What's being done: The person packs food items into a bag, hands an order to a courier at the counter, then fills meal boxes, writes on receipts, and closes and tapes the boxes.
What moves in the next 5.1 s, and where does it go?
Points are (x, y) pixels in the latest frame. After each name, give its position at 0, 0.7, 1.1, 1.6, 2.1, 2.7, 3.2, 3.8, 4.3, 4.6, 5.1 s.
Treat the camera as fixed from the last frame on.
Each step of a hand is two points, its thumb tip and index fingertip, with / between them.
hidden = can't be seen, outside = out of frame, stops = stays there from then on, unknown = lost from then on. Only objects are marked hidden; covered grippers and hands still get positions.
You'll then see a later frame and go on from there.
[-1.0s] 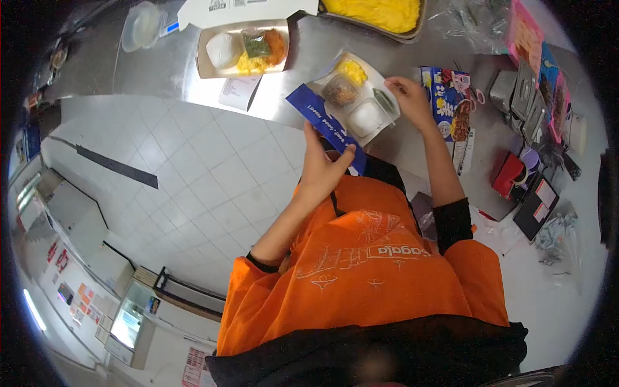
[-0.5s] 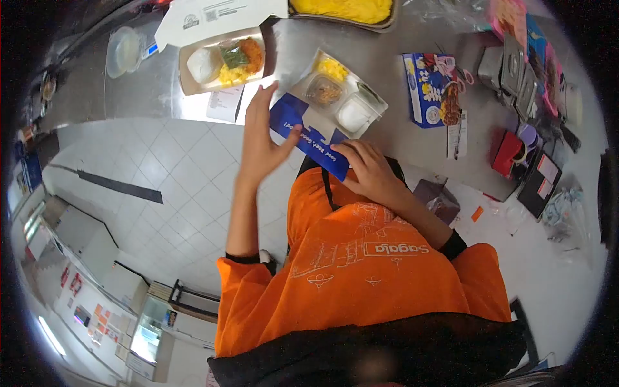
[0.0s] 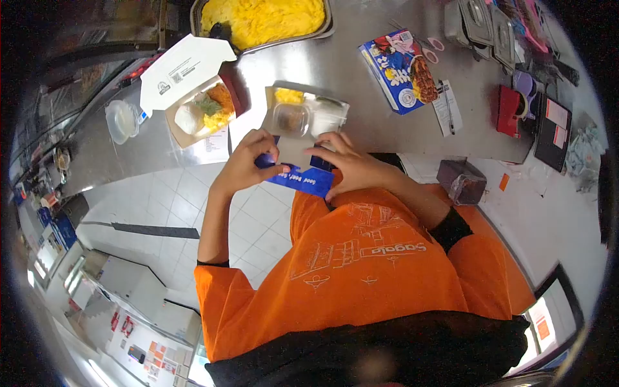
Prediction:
blue printed meal box: (304, 135) (308, 157) (316, 161) (304, 146) (317, 156) (315, 151) (316, 144) (322, 136) (340, 138) (428, 101) (488, 125)
left hand: (284, 171)/(271, 159) (295, 205)/(281, 187) (300, 213)/(286, 196) (293, 173)/(265, 159) (295, 182)/(277, 175) (250, 134)/(264, 166) (256, 115)/(273, 135) (281, 124)/(273, 126) (307, 108)/(304, 107) (413, 72)/(402, 54) (513, 133)/(502, 112)
right hand: (331, 196)/(311, 156) (357, 191)/(359, 166) (367, 192)/(364, 162) (346, 147)/(346, 119) (364, 183)/(343, 155) (312, 145)/(317, 144) (345, 143)/(346, 122) (348, 121)/(358, 107) (367, 120)/(361, 107) (489, 137)/(475, 114) (523, 136)/(519, 133)

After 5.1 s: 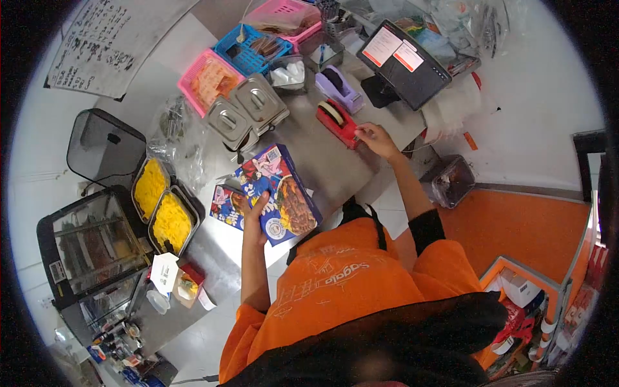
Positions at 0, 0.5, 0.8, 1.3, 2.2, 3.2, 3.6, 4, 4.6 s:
blue printed meal box: (279, 194) (295, 173) (298, 175) (282, 210) (236, 209) stops
white paper receipt: hidden hidden hidden hidden (283, 196) (239, 208) (235, 212) stops
left hand: (265, 195)/(262, 184) (283, 172)/(285, 166) (286, 172)/(287, 165) (263, 213)/(267, 201) (223, 213)/(218, 213) (235, 210)/(228, 207) (231, 215)/(218, 210) (231, 215)/(216, 210) (234, 211)/(206, 189)
right hand: (357, 130)/(360, 129) (364, 145)/(363, 148) (355, 155)/(352, 160) (306, 198)/(307, 199) (285, 195)/(285, 175) (371, 137)/(367, 141) (284, 190)/(281, 189) (218, 198)/(210, 188) (358, 137)/(364, 128)

